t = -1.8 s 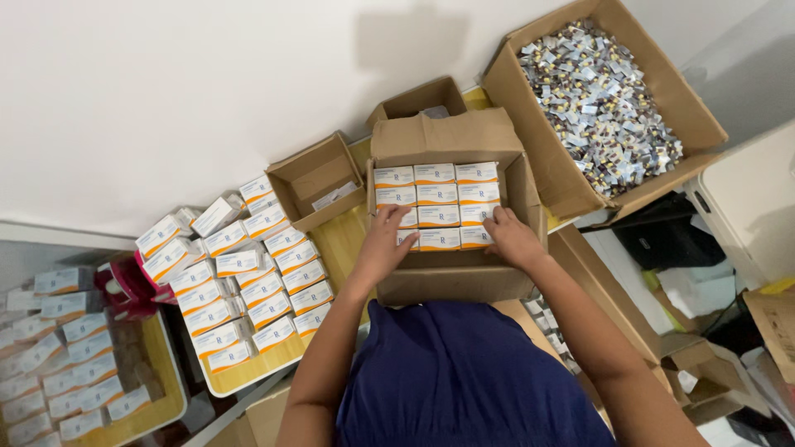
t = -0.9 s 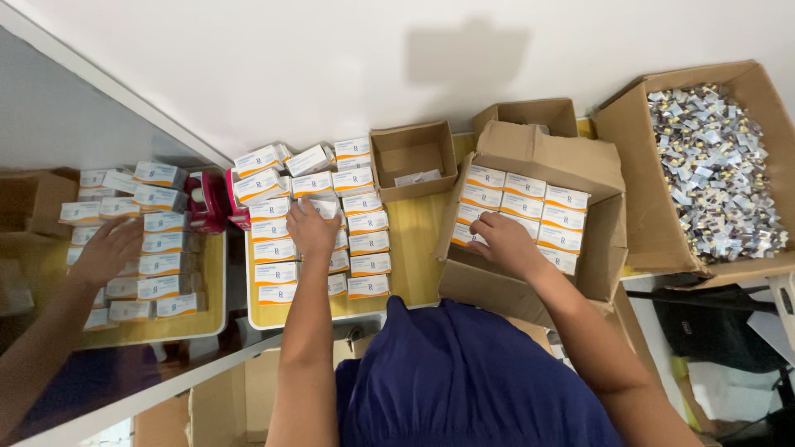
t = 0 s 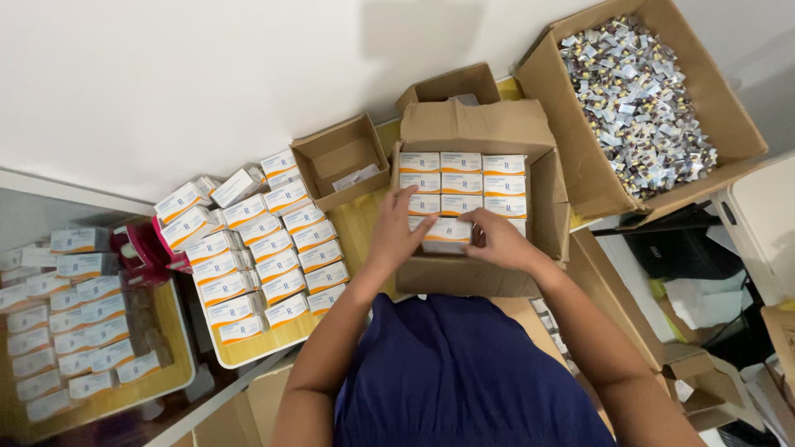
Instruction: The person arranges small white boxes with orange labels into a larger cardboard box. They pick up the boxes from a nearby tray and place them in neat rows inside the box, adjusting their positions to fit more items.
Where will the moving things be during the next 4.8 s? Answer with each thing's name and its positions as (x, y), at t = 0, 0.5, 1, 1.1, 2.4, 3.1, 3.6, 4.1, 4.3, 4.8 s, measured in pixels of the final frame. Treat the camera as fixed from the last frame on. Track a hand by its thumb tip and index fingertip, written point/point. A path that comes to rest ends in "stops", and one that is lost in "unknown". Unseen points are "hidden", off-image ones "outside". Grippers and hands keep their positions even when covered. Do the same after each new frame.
small white box with orange stripe: (447, 232) (428, 236) (428, 245) (426, 245) (414, 247) (419, 238) (438, 208) (468, 204) (479, 225) (463, 248)
left hand: (436, 219)/(415, 186) (412, 223)/(393, 203) (405, 219)/(387, 204) (406, 219)/(387, 203) (395, 216)/(376, 202) (427, 257)/(411, 211) (445, 229)/(428, 194) (456, 245)/(455, 186) (432, 247)/(458, 198) (439, 224)/(461, 205)
right hand: (465, 247)/(461, 220) (445, 253)/(435, 235) (451, 248)/(416, 236) (447, 245)/(412, 236) (429, 250)/(405, 244) (450, 252)/(418, 241) (462, 216)/(450, 187) (477, 210)/(477, 191) (492, 224)/(490, 209) (473, 252)/(477, 236)

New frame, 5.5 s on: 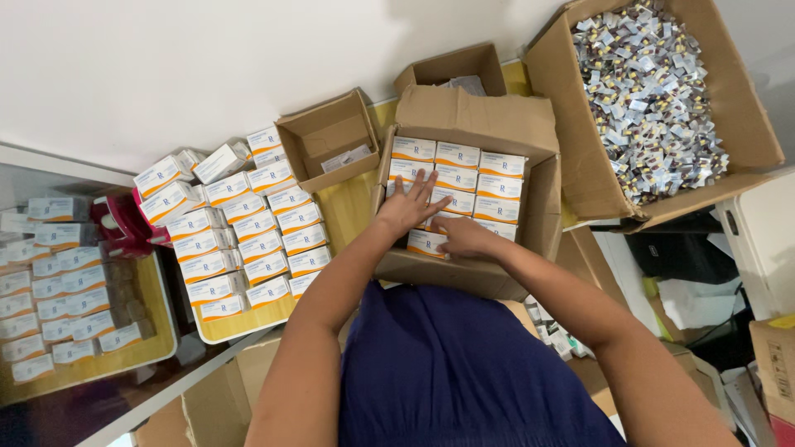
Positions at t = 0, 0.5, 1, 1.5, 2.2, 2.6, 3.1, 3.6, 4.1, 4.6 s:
small white box with orange stripe: (429, 245) (422, 244) (416, 241) (401, 240) (400, 239) (400, 238) (400, 238) (400, 238) (389, 231) hidden
left hand: (423, 209)/(452, 195) (408, 201)/(426, 184) (410, 201)/(419, 190) (408, 201)/(419, 186) (419, 241)/(429, 185) (403, 233)/(426, 190) (403, 207)/(427, 190) (400, 203)/(426, 186) (395, 185)/(408, 166) (385, 182)/(402, 161)
right hand: (439, 250)/(435, 232) (436, 245)/(440, 231) (425, 251)/(410, 241) (413, 246)/(399, 231) (436, 235)/(433, 216) (432, 242)/(431, 226) (423, 253)/(414, 234) (417, 254)/(409, 240) (402, 246)/(390, 231) (380, 235)/(378, 225)

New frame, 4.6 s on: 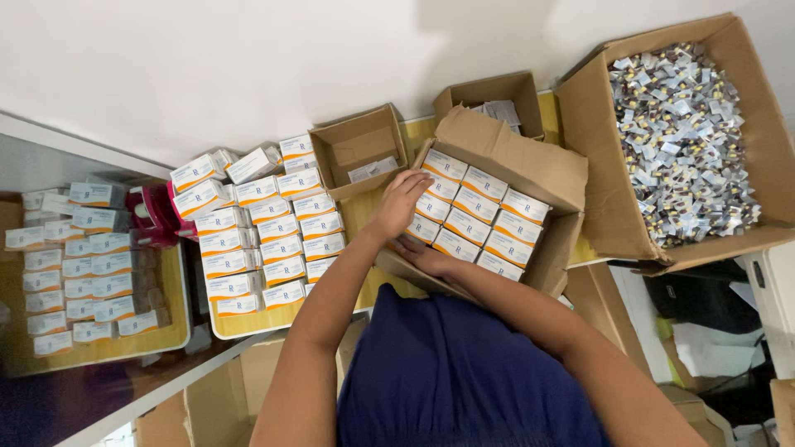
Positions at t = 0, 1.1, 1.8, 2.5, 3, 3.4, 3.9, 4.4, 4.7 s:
small white box with orange stripe: (257, 191) (257, 191) (257, 191) (264, 196) (425, 237) (414, 245) stops
left hand: (412, 199)/(431, 180) (404, 199)/(417, 181) (279, 221)/(274, 210) (265, 212)/(257, 187) (401, 239)/(414, 208) (391, 232)/(395, 204) (392, 234)/(396, 203) (391, 230)/(394, 200) (370, 222)/(366, 202)
right hand: (400, 249)/(398, 239) (414, 246)/(412, 241) (428, 250)/(430, 246) (433, 249)/(429, 238) (426, 259)/(427, 228) (423, 263)/(419, 238) (431, 262)/(404, 251) (438, 256)/(415, 229) (450, 250)/(444, 230)

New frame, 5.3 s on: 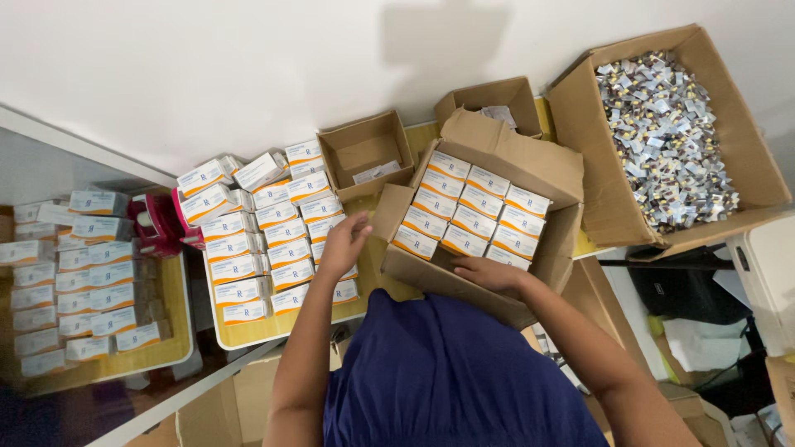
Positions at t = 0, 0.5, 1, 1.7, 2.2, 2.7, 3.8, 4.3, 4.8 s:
small white box with orange stripe: (308, 187) (308, 187) (307, 197) (463, 265) (458, 262) (452, 260) (454, 262) (453, 260) (521, 220)
left hand: (369, 228)/(365, 213) (346, 216)/(340, 202) (295, 219)/(290, 196) (428, 245)/(433, 210) (426, 247)/(429, 218) (429, 246)/(430, 220) (428, 243)/(428, 221) (428, 244)/(428, 221) (448, 268)/(452, 269)
right hand: (458, 272)/(455, 264) (450, 261)/(449, 262) (440, 243)/(434, 227) (474, 272)/(471, 252) (480, 281)/(458, 257) (463, 272)/(441, 258) (477, 278)/(446, 256) (471, 271)/(441, 253) (525, 231)/(519, 207)

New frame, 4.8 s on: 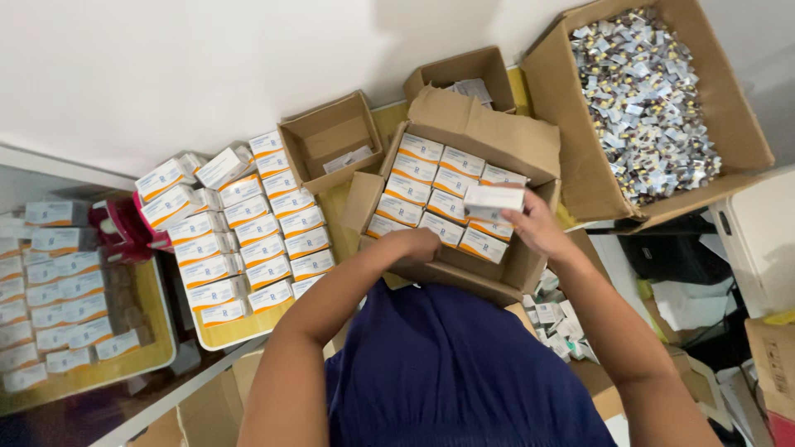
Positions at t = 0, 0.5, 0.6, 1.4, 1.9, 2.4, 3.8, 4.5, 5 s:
small white box with orange stripe: (494, 201) (462, 261) (458, 260) (434, 250) (433, 253) (433, 255) (425, 243) (431, 247) (431, 247)
small white box with orange stripe: (168, 207) (168, 207) (168, 207) (168, 207) (168, 207) (168, 207) (168, 207) (163, 204) (269, 187)
left hand: (428, 252)/(433, 253) (434, 252)/(438, 250) (431, 251)/(435, 250) (418, 232)/(424, 232) (415, 240)/(421, 236) (414, 237)/(416, 237) (417, 219)/(417, 212) (217, 188)/(152, 196) (301, 196)/(242, 174)
right hand: (498, 213)/(492, 187) (476, 278)/(454, 248) (477, 274)/(453, 247) (445, 260)/(429, 236) (448, 265)/(431, 244) (456, 262)/(431, 247) (439, 256)/(420, 242) (441, 239)/(427, 226) (421, 236)/(412, 213)

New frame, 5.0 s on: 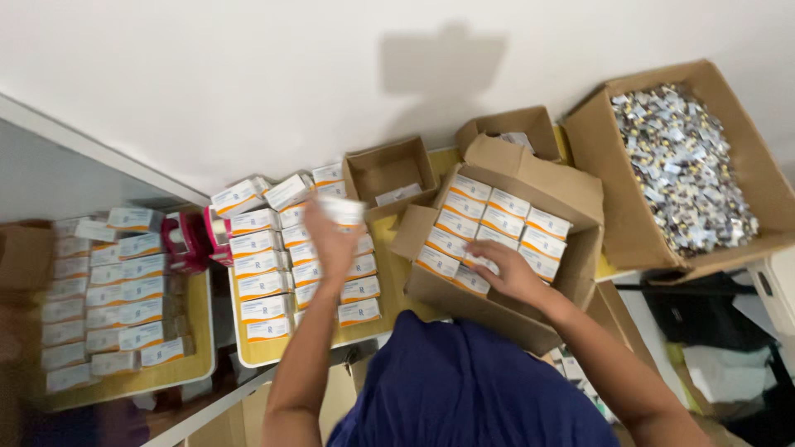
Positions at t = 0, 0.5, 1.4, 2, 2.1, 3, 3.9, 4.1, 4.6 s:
small white box with orange stripe: (340, 211) (503, 268) hidden hidden hidden hidden hidden hidden hidden
small white box with orange stripe: (236, 196) (236, 196) (236, 196) (272, 193) (343, 197) (524, 297) (522, 305) (525, 304) (528, 303)
left hand: (362, 223)/(314, 198) (472, 241)/(452, 202) (371, 201)/(355, 185) (283, 212)/(272, 185) (340, 217)/(332, 189) (499, 277)/(502, 259) stops
right hand: (474, 269)/(466, 247) (505, 265)/(501, 256) (475, 275)/(476, 267) (503, 278)/(499, 265) (514, 273)/(512, 256) (529, 316)/(525, 291) (521, 310)/(498, 300) (524, 304)/(502, 296) (535, 308)/(507, 295)

